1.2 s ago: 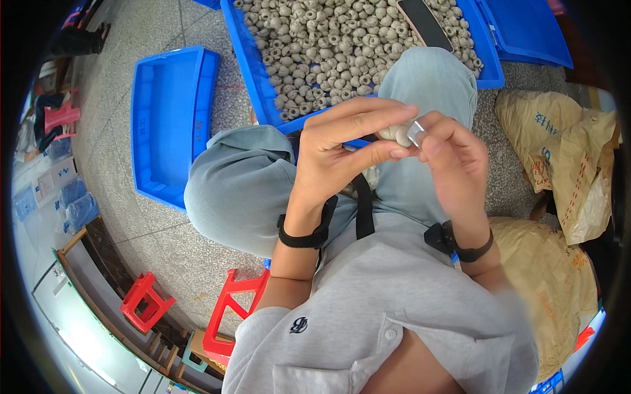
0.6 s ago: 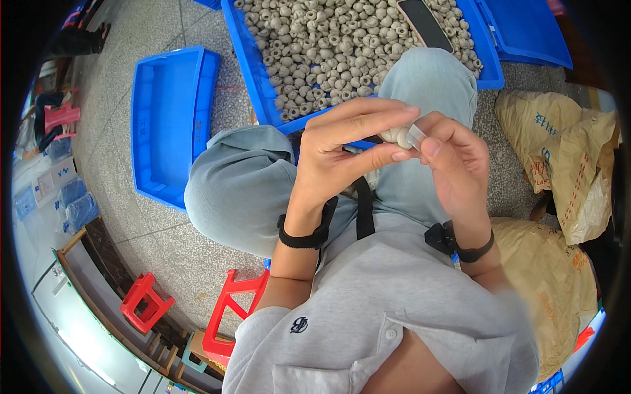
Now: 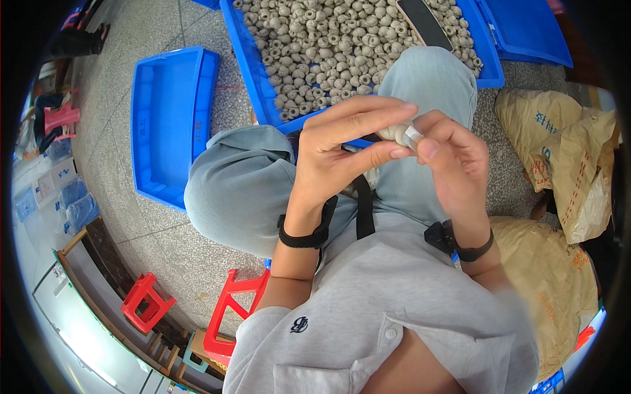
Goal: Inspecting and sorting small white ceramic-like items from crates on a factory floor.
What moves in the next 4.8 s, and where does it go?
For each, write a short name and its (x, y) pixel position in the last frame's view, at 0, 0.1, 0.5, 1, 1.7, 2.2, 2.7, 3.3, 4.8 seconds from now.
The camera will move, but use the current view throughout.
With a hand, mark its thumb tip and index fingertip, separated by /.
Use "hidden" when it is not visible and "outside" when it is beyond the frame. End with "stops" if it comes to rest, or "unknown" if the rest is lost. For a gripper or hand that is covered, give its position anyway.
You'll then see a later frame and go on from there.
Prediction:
small metal blade: (413, 136) (413, 135) (410, 135) (450, 106) (427, 97) (415, 93) (419, 86) (418, 87) (413, 87)
left hand: (405, 157)/(406, 108) (404, 157)/(406, 108) (403, 151)/(408, 111) (393, 133)/(399, 120) (285, 8)/(273, 5) (348, 84)/(328, 64) (354, 86)/(353, 80) (355, 85)/(354, 82) (352, 78)/(352, 76)
right hand: (424, 148)/(421, 154) (423, 148)/(420, 153) (422, 149)/(416, 151) (460, 115)/(449, 119) (437, 109)/(431, 113) (425, 100)/(420, 109) (428, 93)/(423, 102) stops

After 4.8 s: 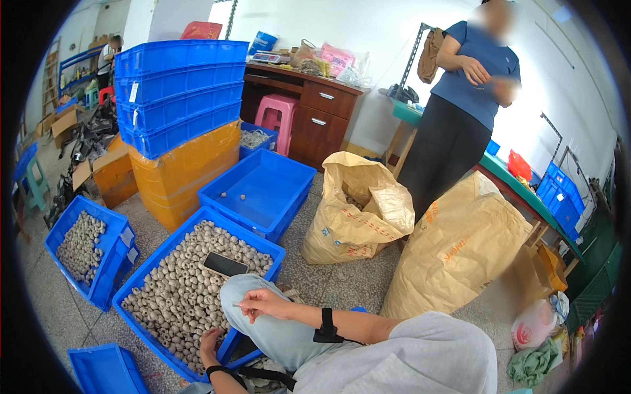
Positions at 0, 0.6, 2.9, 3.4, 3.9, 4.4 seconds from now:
small metal blade: (238, 305) (238, 304) (237, 303) (241, 306) (246, 309) (252, 313)
handful of off-white ceramic-like beads: hidden hidden hidden (196, 282) (231, 301) (243, 325)
left hand: (220, 329)/(220, 328) (217, 330)/(219, 329) (208, 329)/(213, 329) (199, 283)/(196, 272) (241, 305)/(229, 296) (253, 327)/(243, 314)
right hand: (243, 303)/(246, 309) (243, 303)/(247, 309) (244, 302)/(245, 307) (251, 303)/(253, 309) (261, 287)/(265, 296) (257, 308)/(262, 317)

